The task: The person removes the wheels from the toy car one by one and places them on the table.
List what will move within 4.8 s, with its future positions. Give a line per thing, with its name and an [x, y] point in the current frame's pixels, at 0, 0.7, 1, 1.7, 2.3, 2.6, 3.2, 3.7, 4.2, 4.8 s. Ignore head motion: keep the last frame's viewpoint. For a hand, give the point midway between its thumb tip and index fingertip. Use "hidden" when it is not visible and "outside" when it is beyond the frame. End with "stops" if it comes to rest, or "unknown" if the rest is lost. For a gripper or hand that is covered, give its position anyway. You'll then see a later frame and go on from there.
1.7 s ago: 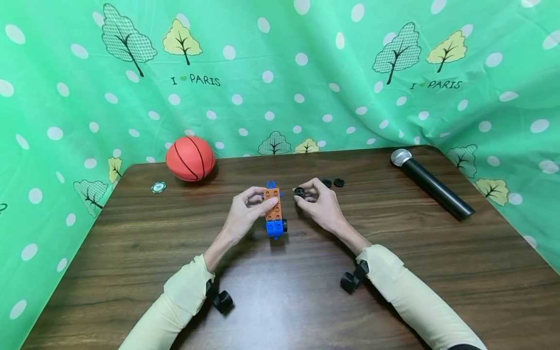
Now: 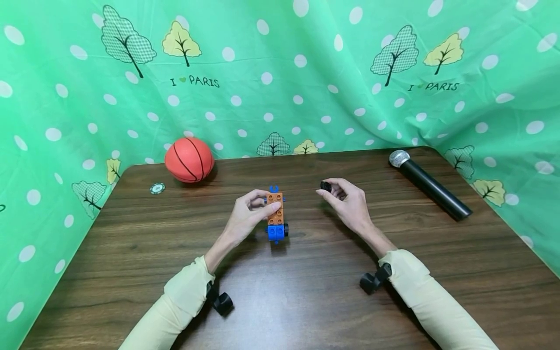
orange and blue toy car: [276, 214] [274, 214] [273, 215] [273, 215] [273, 215] [274, 215] [276, 209] [279, 205] [281, 203] [283, 196]
black toy wheel: [326, 187] [347, 183] stops
black toy wheel: [287, 229] [285, 229] [285, 230] [285, 230] [284, 230] [284, 231] [288, 225] [293, 220] [295, 217] hidden
left hand: [284, 201] [283, 201] [281, 201] [283, 202] [282, 203] [282, 202] [284, 197] [286, 191] stops
right hand: [330, 188] [355, 180] [360, 179] [360, 182] [359, 182] [361, 180] [329, 195] [300, 213] [299, 211] [302, 204]

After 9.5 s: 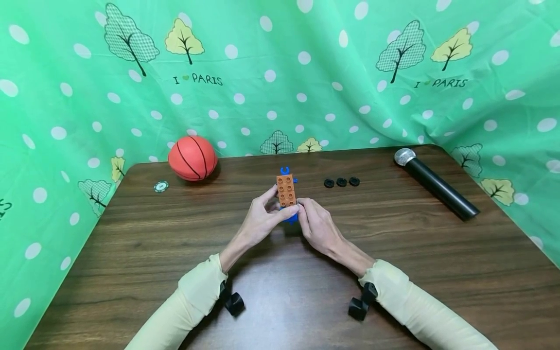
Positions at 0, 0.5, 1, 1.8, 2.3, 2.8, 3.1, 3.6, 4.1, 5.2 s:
orange and blue toy car: [287, 196] [287, 195] [283, 194] [278, 195] stops
black toy wheel: hidden hidden [298, 206] [312, 206] [320, 204] [338, 197] [351, 191] [365, 184] [369, 182] [371, 180]
left hand: [301, 193] [299, 192] [296, 190] [289, 189] stops
right hand: [305, 207] [305, 204] [307, 202] [316, 206] [324, 204] [342, 196] [358, 190] [372, 183] [377, 180] [379, 177]

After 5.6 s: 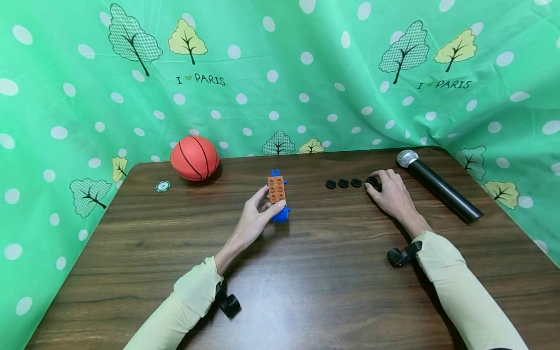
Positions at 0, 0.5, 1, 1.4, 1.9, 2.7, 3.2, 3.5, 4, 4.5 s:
orange and blue toy car: [277, 197] [277, 198] [279, 199] [279, 198] [280, 199] [296, 229] [296, 232] [298, 224] [295, 225] [292, 218]
left hand: [288, 192] [289, 193] [290, 194] [290, 194] [292, 194] [306, 225] [305, 222] [289, 224] [283, 228] [281, 220]
right hand: [381, 181] [379, 180] [379, 180] [381, 177] [377, 177] [322, 220] [322, 231] [328, 226] [323, 226] [319, 219]

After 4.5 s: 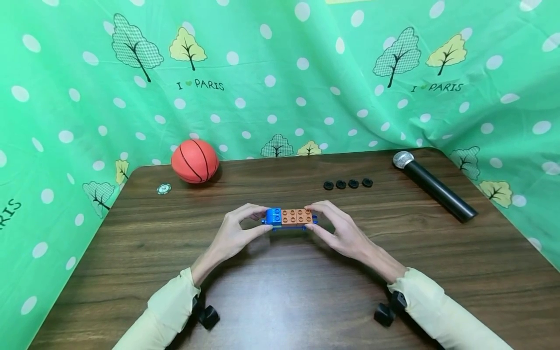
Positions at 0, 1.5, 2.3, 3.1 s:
orange and blue toy car: [290, 218] [286, 202] stops
left hand: [279, 220] [277, 203] stops
right hand: [316, 219] [309, 201] stops

